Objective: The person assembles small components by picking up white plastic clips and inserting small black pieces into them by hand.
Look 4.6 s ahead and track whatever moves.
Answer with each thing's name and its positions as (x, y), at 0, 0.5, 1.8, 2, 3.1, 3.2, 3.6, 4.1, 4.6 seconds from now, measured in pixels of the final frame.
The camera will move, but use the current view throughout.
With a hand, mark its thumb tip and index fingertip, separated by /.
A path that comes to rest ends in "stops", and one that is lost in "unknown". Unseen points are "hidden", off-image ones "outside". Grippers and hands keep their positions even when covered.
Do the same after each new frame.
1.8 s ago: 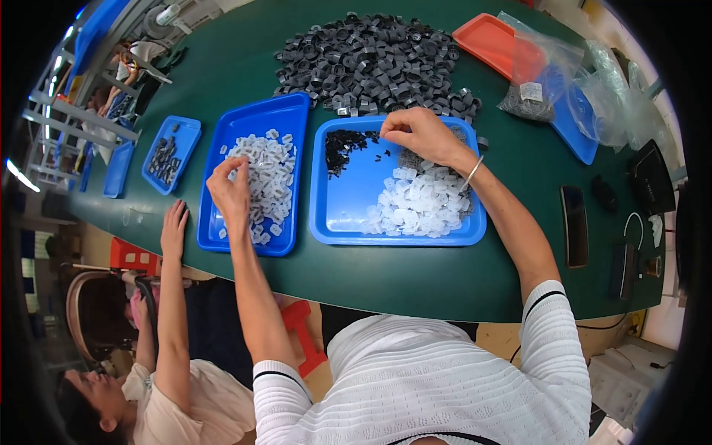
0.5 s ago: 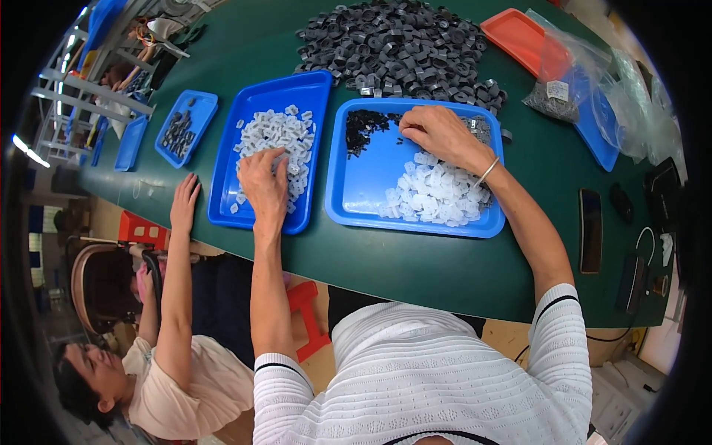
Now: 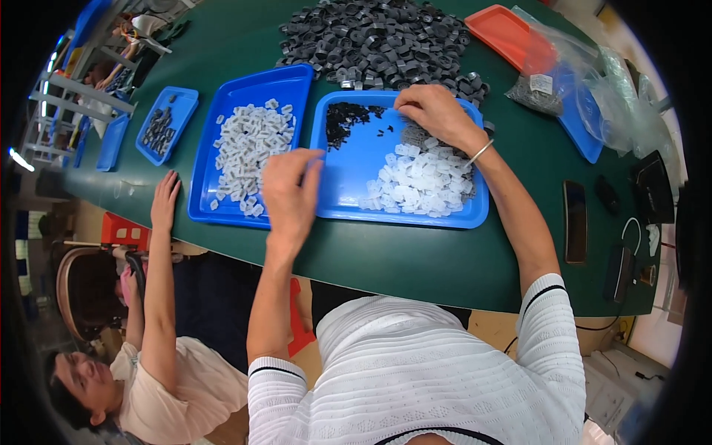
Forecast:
white plastic clip: hidden hidden (363, 129) (361, 130) (389, 138) (387, 137) (356, 118) (364, 126) (370, 125)
left hand: (317, 166)/(319, 155) (385, 180)/(389, 167) (359, 133)/(362, 120) (359, 131)/(357, 126) (386, 144)/(387, 131) (385, 141)/(387, 130) (352, 124)/(350, 120) (362, 132)/(361, 128) (363, 132)/(362, 128)
right hand: (405, 108)/(403, 107) (410, 131)/(408, 126) (380, 121)/(373, 119) (379, 125)/(374, 122) (394, 126)/(385, 121) (394, 122)/(390, 118) (367, 118)/(367, 117) (373, 127)/(375, 125) (381, 120)/(382, 119)

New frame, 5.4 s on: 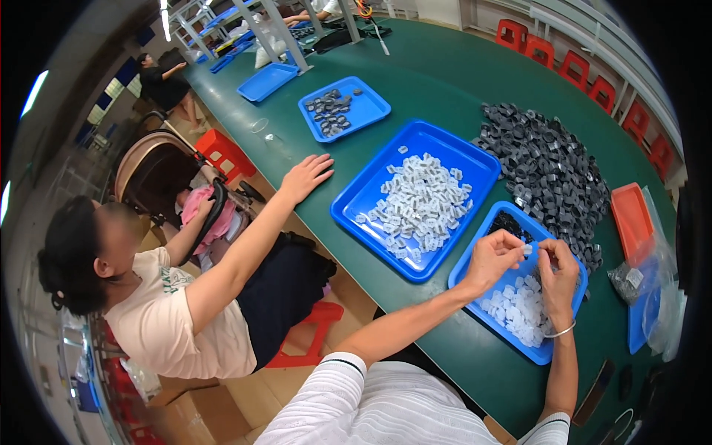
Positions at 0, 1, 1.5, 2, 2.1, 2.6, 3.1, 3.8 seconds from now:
small black insert: hidden (531, 249) (526, 250) (522, 251) (523, 251) (522, 252) (515, 258) (512, 251)
right hand: (545, 253)/(543, 246) (537, 251)/(537, 247) (529, 255)/(530, 252) (526, 256)/(527, 255) (528, 255)/(528, 255) (524, 257)/(533, 248) (528, 259)/(528, 249) (544, 254)/(543, 250)

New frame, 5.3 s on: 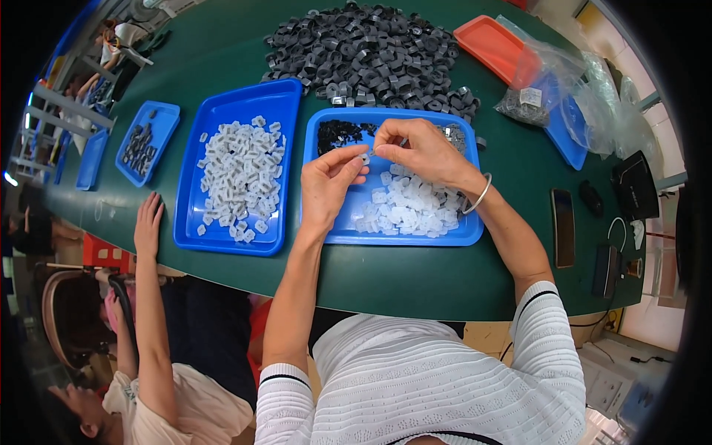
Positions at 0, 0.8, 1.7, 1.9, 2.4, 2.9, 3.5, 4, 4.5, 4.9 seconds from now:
white plastic clip: hidden hidden hidden hidden (363, 162) (363, 148) (362, 144) (372, 155) (361, 144) (368, 143)
left hand: (362, 161)/(364, 148) (358, 161)/(359, 151) (226, 162)/(226, 151) (343, 185)/(345, 173) (362, 161)/(360, 156) (359, 147)/(364, 142) (356, 145)/(356, 138) (364, 151)/(365, 142) (357, 145)/(354, 142) (365, 151)/(360, 146)
right hand: (381, 150)/(385, 151) (371, 159)/(377, 160) (386, 143)/(386, 140) (382, 149)/(381, 146) (386, 139)/(389, 139) (385, 139)/(377, 134) (381, 137)/(375, 137) (381, 135)/(374, 136) (373, 154)/(371, 143) (380, 146)/(379, 133)

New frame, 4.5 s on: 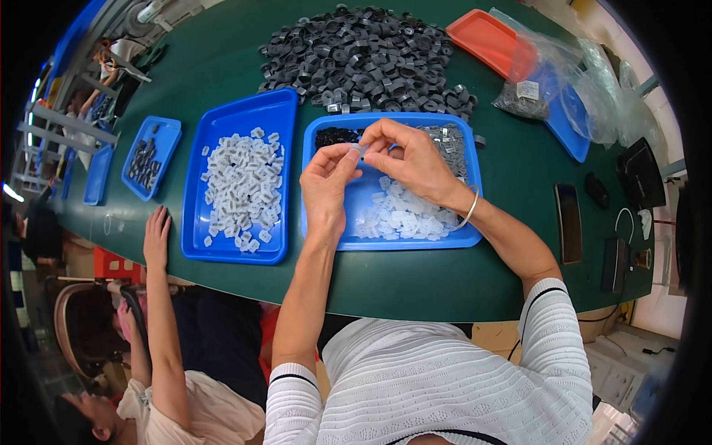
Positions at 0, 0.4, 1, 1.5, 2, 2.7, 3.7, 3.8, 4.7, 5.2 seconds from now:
white plastic clip: (358, 150) (365, 149) (366, 152) (367, 153) (361, 155) (362, 157) (363, 162) (363, 163) (363, 157) (369, 161)
left hand: (354, 152)/(352, 149) (362, 157)/(357, 152) (367, 160)/(363, 152) (363, 158)/(360, 153) (362, 160)/(357, 153) (364, 162)/(357, 156) (363, 164)/(362, 157) (364, 164)/(362, 158) (365, 162)/(361, 154) (368, 166)/(366, 159)
right hand: (370, 160)/(367, 149) (377, 152)/(375, 138) (374, 152)/(369, 124) (371, 157)/(367, 129) (369, 156)/(363, 126) (371, 159)/(362, 128) (373, 165)/(362, 133) (373, 165)/(362, 133) (368, 163)/(361, 129) (376, 168)/(365, 133)

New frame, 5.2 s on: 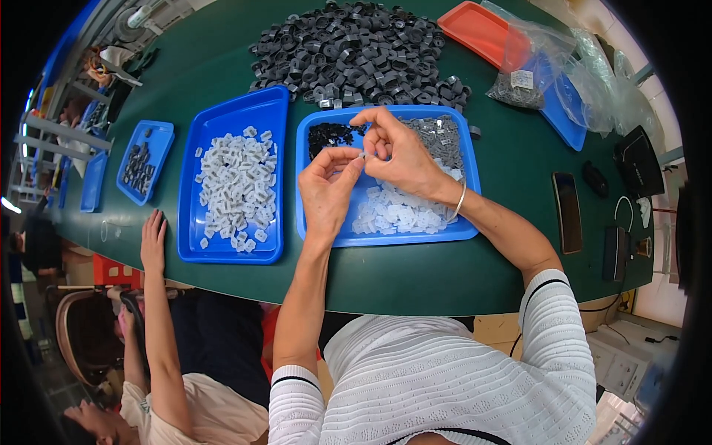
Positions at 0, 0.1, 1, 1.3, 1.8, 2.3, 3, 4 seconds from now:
white plastic clip: (362, 156) (364, 159) (356, 155) (340, 155) (335, 148) (340, 145) (351, 156) (355, 156)
small black insert: (363, 156) (362, 156) (357, 156) (340, 154) (335, 146) (340, 145) (351, 156) hidden
left hand: (361, 161)/(358, 154) (364, 164)/(361, 157) (357, 159)/(354, 152) (340, 155)/(339, 149) (334, 149)/(334, 143) (336, 150)/(334, 138) (348, 160)/(349, 149) (353, 159)/(359, 144)
right hand: (369, 163)/(357, 128) (370, 163)/(356, 129) (362, 159)/(352, 129) (382, 125)/(373, 114) (377, 148)/(373, 145) (375, 146)/(377, 143) (397, 135)/(394, 131) (560, 199)/(581, 175)

